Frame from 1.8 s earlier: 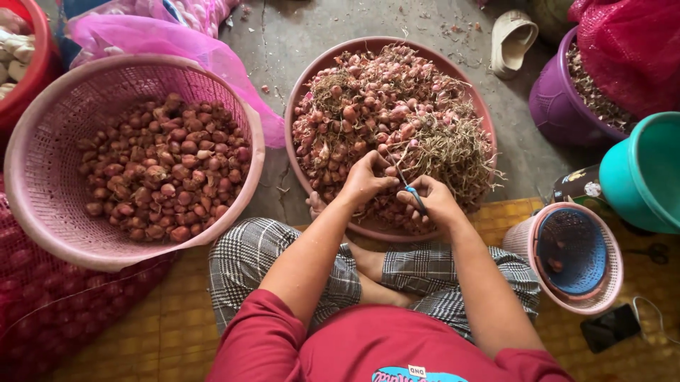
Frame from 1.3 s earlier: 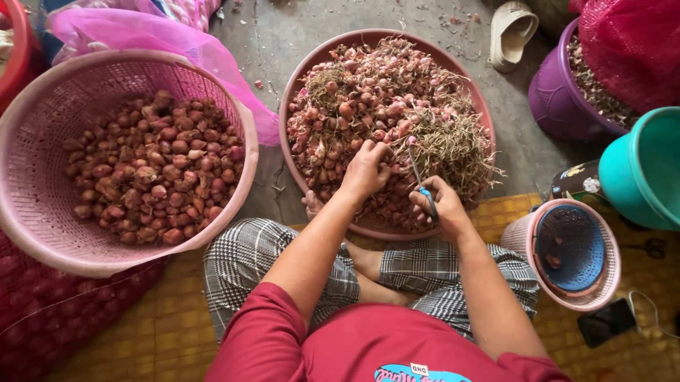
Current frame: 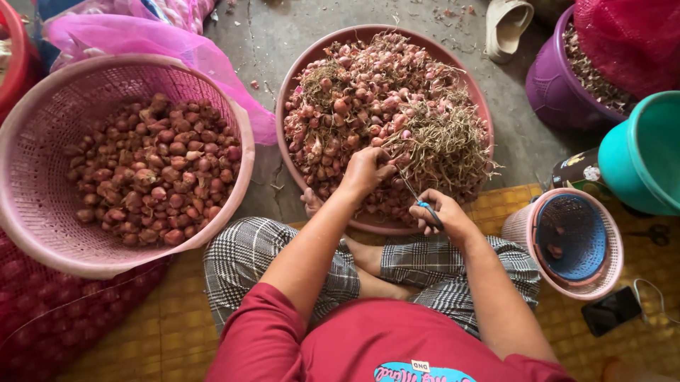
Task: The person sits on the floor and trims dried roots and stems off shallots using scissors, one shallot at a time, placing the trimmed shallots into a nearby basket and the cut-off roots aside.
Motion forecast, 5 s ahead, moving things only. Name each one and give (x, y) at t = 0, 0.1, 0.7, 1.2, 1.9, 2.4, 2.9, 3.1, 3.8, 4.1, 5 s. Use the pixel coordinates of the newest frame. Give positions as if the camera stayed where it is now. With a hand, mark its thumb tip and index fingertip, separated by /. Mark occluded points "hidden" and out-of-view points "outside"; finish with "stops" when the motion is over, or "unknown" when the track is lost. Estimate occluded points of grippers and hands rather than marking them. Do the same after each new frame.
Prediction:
blue-handled scissors: (419, 201) (416, 196) (413, 187) (406, 185) (415, 185) (411, 185) (407, 177) (411, 178) (417, 170) (420, 177) (418, 177)
left hand: (394, 168)/(389, 159) (395, 171)/(390, 165) (374, 146)/(372, 135) (385, 157)/(380, 155) (382, 149)/(375, 147) (385, 161)/(379, 150) (388, 164)/(384, 155) (389, 163)/(388, 154) (236, 117)/(206, 93) (371, 153)/(362, 144) (377, 159)/(375, 159)
right hand: (413, 207)/(416, 206) (410, 203)/(413, 201) (408, 194)/(410, 192) (397, 190)/(404, 187) (408, 190)/(412, 189) (404, 192)/(408, 191) (399, 185)/(405, 181) (400, 184)/(408, 180) (410, 175)/(411, 174) (412, 183)/(412, 181) (404, 185)/(408, 181)

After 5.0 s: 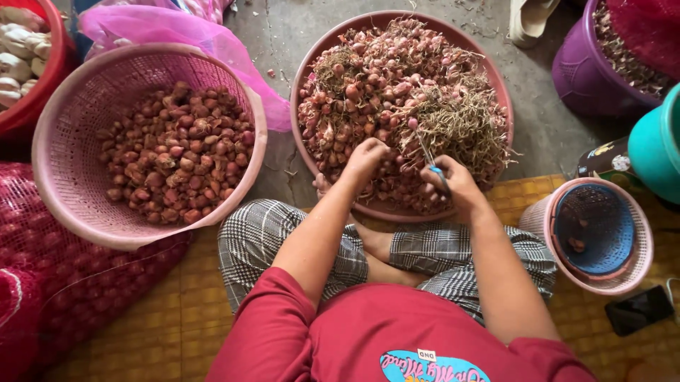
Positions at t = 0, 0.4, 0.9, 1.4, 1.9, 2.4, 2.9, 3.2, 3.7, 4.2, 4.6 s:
blue-handled scissors: (433, 167) (438, 193) (428, 181) (443, 202) (429, 187) (432, 183) (415, 177) (410, 168) (435, 161) (434, 173) (419, 171)
left hand: (393, 148)/(390, 148) (403, 160)/(397, 156) (401, 164)/(395, 160) (403, 171)/(396, 166) (400, 172)/(402, 169) (381, 133)/(374, 125) (389, 152)/(381, 148) (392, 158)/(383, 150) (303, 112)/(279, 89) (398, 136)/(402, 120) (403, 154)/(395, 151)
right hand: (419, 174)/(423, 171) (428, 199)/(429, 194) (417, 189)/(423, 183) (433, 210)/(437, 204) (418, 197)/(427, 189) (423, 191)/(428, 187) (407, 183)/(412, 181) (398, 176)/(405, 170) (424, 165)/(426, 165) (425, 178)/(428, 177) (410, 176)/(416, 174)

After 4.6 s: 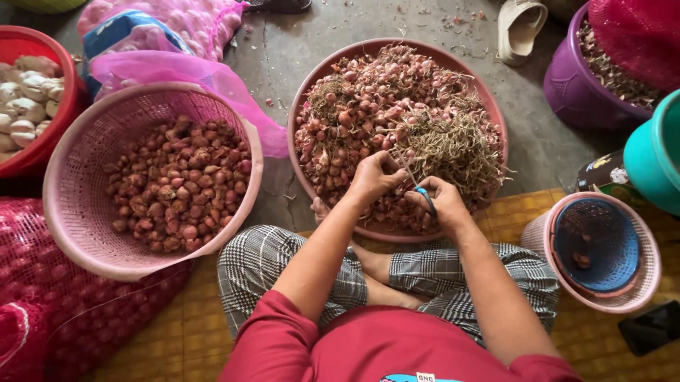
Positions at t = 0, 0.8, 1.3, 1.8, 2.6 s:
blue-handled scissors: (419, 189) (428, 199) (422, 185) (437, 200) (447, 197)
small red shallot: hidden (389, 151) (389, 162) (396, 165) hidden
left hand: (402, 173)/(394, 170) (394, 153)/(389, 148) (390, 158)/(389, 155) (403, 163)/(395, 162) (391, 162)/(385, 166)
right hand: (410, 195)/(416, 193) (421, 204)/(424, 202) (412, 190)/(417, 189) (427, 205)/(429, 204) (437, 204)/(440, 201)

